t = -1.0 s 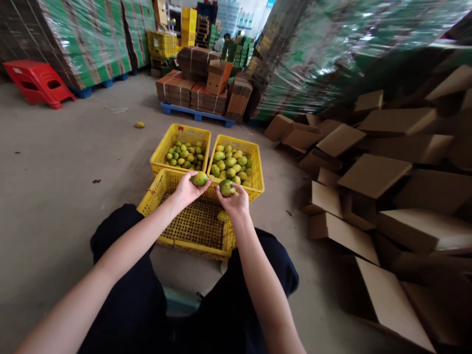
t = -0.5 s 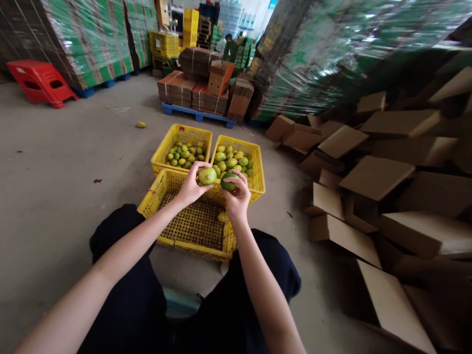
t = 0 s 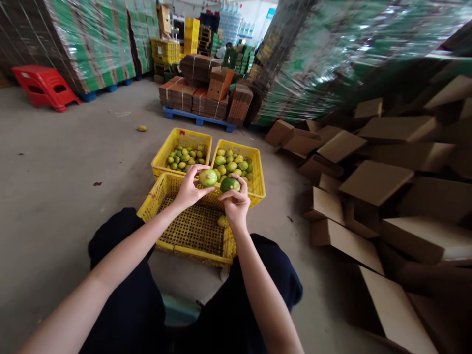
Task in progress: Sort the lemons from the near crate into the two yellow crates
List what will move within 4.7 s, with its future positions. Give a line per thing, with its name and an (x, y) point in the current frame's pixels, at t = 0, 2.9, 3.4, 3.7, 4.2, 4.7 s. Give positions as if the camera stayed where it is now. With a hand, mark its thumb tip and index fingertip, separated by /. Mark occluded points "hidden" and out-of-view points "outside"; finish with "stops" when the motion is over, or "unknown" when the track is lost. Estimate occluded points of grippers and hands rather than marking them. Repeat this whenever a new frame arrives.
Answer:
light yellow-green lemon: (208, 178) (192, 172) (207, 174) (215, 181) (210, 183) (213, 184)
dark green lemon: (230, 185) hidden (226, 190) (234, 189) (235, 188) (239, 198)
left hand: (215, 188)/(209, 170) (185, 160)/(197, 170) (204, 163)/(210, 173) (215, 176)/(210, 172) (217, 194)/(209, 177) (217, 195)/(212, 179)

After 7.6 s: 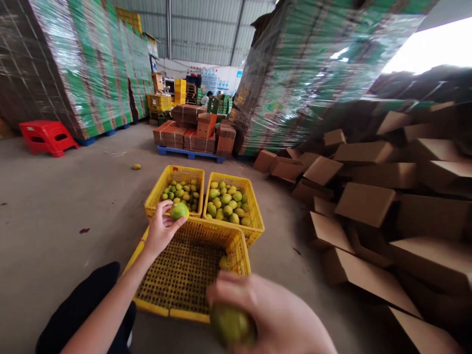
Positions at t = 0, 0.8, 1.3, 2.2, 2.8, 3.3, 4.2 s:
light yellow-green lemon: (179, 211) (194, 227) (192, 227) (178, 230) (180, 231) (183, 233) (174, 242)
dark green lemon: (232, 323) (213, 229) (211, 237) (215, 241) (214, 241) (219, 244) (208, 250)
left hand: (185, 218)/(173, 204) (197, 234)/(198, 217) (189, 218)/(193, 224) (182, 215)/(187, 222) (181, 217)/(183, 220) (183, 218)/(188, 220) (176, 227)/(181, 227)
right hand: (223, 335)/(208, 292) (210, 237)/(213, 222) (219, 228)/(209, 232) (220, 225)/(213, 233) (217, 227)/(211, 232) (221, 229)/(216, 235) (210, 228)/(203, 238)

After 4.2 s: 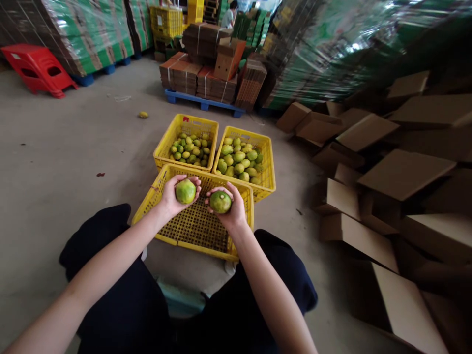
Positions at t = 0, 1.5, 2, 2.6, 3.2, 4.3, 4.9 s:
light yellow-green lemon: (185, 192) (185, 194) (192, 200) (202, 196) (218, 188) (219, 191) (221, 193)
dark green lemon: (221, 202) (221, 201) (206, 194) (202, 190) (197, 186) stops
left hand: (187, 178)/(193, 178) (187, 182)/(190, 182) (191, 185)/(203, 180) (198, 186)/(202, 184) (205, 200)/(204, 179) (188, 177)/(198, 179) (191, 177)/(199, 175)
right hand: (225, 182)/(216, 191) (222, 190)/(218, 190) (208, 192)/(207, 181) (194, 204)/(203, 183) (215, 195)/(218, 178) (208, 201)/(219, 184) (211, 199)/(220, 187)

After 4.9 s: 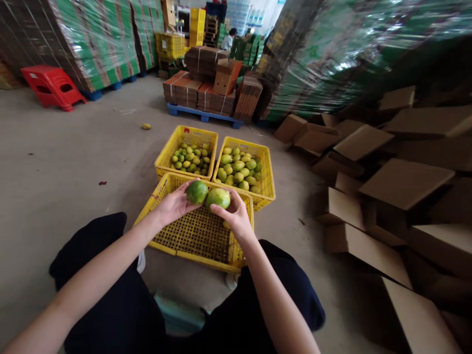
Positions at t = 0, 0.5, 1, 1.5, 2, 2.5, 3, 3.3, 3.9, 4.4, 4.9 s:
light yellow-green lemon: (218, 200) (218, 206) (223, 201) (227, 196) (213, 201) (216, 200) (202, 227) (216, 258) (229, 294) (234, 278) (199, 179)
dark green lemon: (197, 192) (199, 200) (172, 188) (168, 191) (195, 194) (197, 192) (184, 218) (175, 259) (164, 272) (177, 255) (171, 267)
left hand: (190, 185)/(198, 182) (200, 188)/(203, 200) (169, 182)/(183, 185) (166, 178)/(179, 189) (199, 207)/(194, 182) (198, 209)/(195, 184) (187, 210)/(184, 211) (174, 241)/(186, 240) (168, 249)/(174, 251) (176, 227)/(184, 243) (172, 256)/(179, 252)

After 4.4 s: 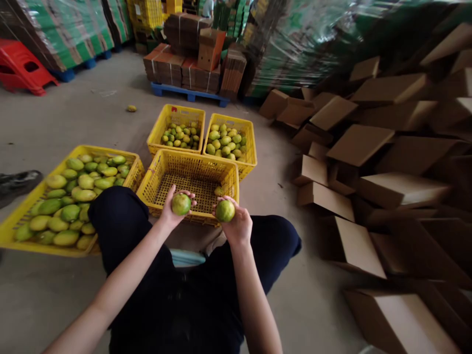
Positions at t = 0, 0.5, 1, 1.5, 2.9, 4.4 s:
light yellow-green lemon: (225, 210) (192, 147) hidden hidden hidden hidden
dark green lemon: (181, 204) (176, 218) (180, 210) (223, 142) hidden hidden
yellow lemon: (219, 190) (219, 190) (219, 190) (219, 190) hidden (203, 167)
left hand: (178, 184)/(186, 193) (176, 210)/(182, 208) (177, 202)/(179, 202) (222, 139)/(223, 143) (198, 207)/(199, 210) (199, 170)/(201, 159)
right hand: (235, 205)/(227, 199) (199, 139)/(194, 142) (237, 166)/(235, 168) (253, 172)/(251, 173) unknown

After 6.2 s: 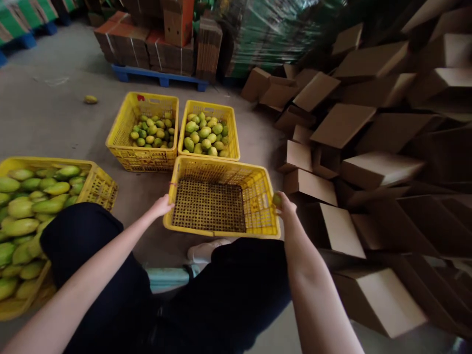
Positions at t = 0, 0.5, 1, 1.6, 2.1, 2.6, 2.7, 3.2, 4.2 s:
yellow lemon: hidden hidden hidden (305, 305) (213, 227) (134, 160) (83, 186) (88, 195) hidden
shallow yellow crate, nearly empty: (220, 199) (258, 213) (280, 216) (322, 274) hidden hidden hidden hidden hidden
shallow yellow crate full of lemons: (38, 224) (38, 224) (38, 224) (38, 224) (38, 224) (51, 230) (53, 231) (54, 233) (96, 207)
left hand: (173, 207)/(172, 204) (214, 207)/(209, 195) (239, 214)/(236, 202) (271, 231)/(270, 222) (153, 171)/(160, 169) unknown

